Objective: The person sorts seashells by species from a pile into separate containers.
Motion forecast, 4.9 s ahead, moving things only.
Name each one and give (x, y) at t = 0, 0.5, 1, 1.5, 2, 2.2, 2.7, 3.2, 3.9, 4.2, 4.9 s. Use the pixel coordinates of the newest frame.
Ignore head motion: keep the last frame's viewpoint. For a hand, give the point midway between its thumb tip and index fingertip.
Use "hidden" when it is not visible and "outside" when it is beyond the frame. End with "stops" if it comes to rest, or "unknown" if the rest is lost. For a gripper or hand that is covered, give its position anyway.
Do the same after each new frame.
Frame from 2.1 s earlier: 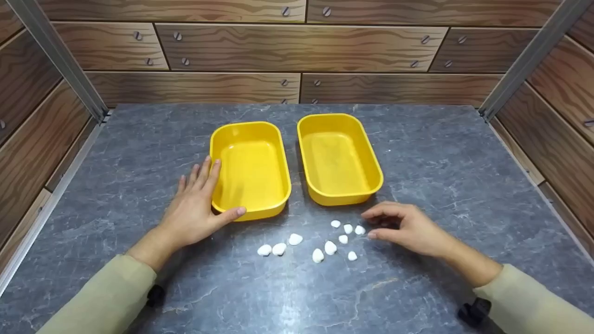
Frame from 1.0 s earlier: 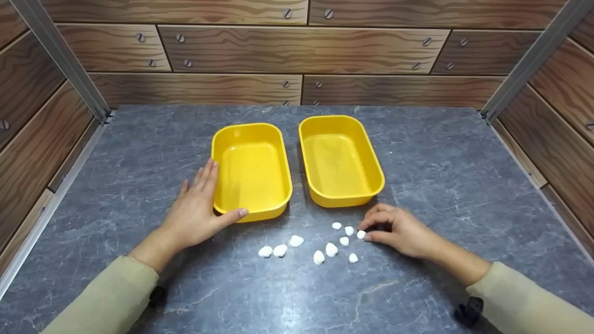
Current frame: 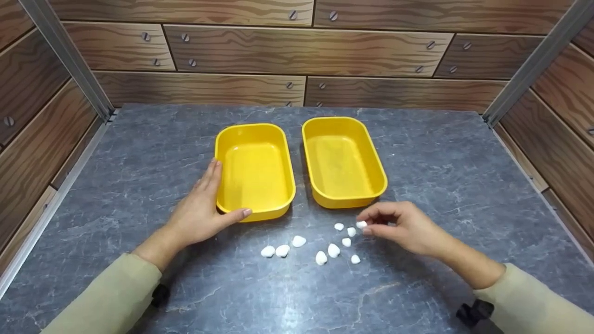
small white seashell: (362, 225) (323, 186) (277, 163) (268, 204) stops
right hand: (367, 229) (330, 192) (286, 166) (271, 164) (294, 167) (316, 178) (355, 221) (364, 254) (362, 262) stops

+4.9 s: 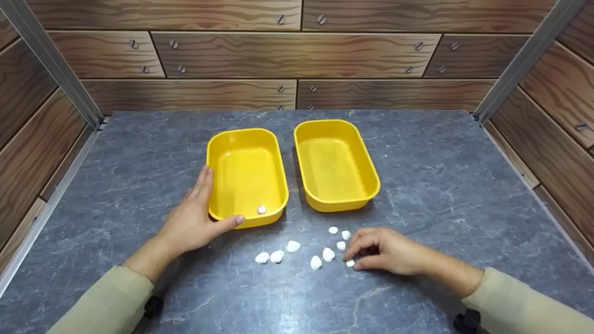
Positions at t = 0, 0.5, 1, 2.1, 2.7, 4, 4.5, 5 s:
small white seashell: (350, 263) (348, 262) (350, 261) (307, 207) (257, 167) (253, 185) stops
right hand: (355, 265) (354, 262) (355, 259) (312, 207) (263, 168) (332, 183) (353, 222) (356, 236)

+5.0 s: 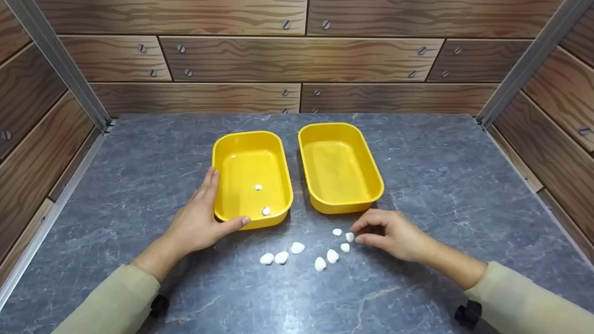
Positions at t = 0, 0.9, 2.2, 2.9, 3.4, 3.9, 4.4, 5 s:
small white seashell: (350, 237) (349, 237) (352, 238) (355, 242) (359, 241) (348, 211) (306, 168) (256, 162)
right hand: (360, 238) (356, 238) (356, 240) (359, 245) (364, 244) (356, 215) (315, 173) (266, 165)

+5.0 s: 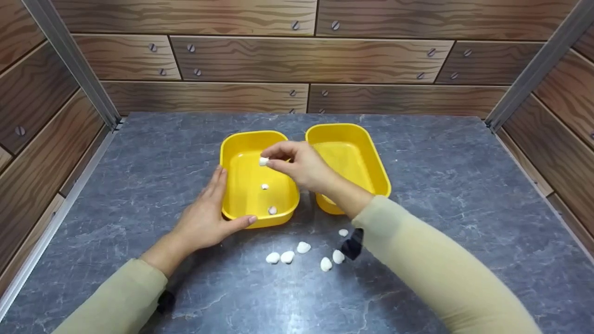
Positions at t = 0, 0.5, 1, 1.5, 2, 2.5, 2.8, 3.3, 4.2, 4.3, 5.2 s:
small white seashell: (264, 161) (237, 203) stops
right hand: (274, 164) (270, 166) (302, 179) (346, 211) (365, 238) (363, 247) (359, 249) (356, 251) stops

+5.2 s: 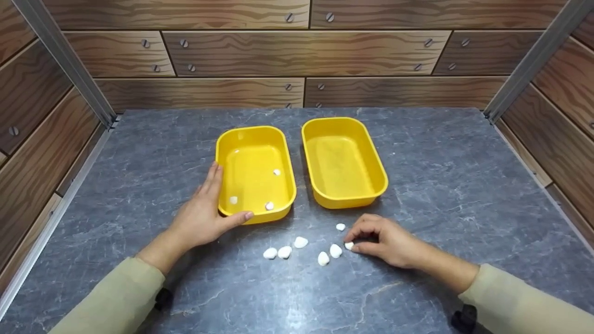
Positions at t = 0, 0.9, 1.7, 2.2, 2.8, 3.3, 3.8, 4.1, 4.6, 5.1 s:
small white seashell: (349, 245) (349, 245) (343, 229) (296, 181) (265, 163) (261, 169) (278, 195) stops
right hand: (354, 247) (356, 248) (348, 233) (302, 187) (273, 168) (269, 166) (283, 161) (313, 167) (344, 192) (354, 224)

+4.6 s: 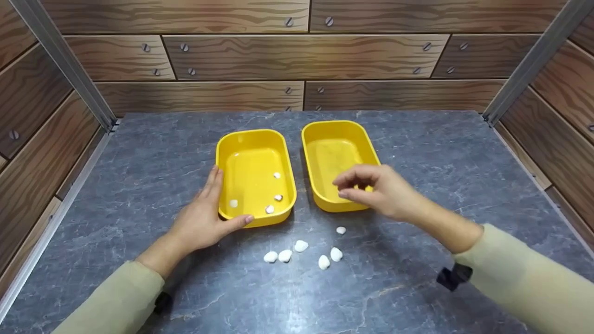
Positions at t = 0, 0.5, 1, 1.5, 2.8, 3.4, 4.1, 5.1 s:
right hand: (344, 195) (354, 227) (352, 236) stops

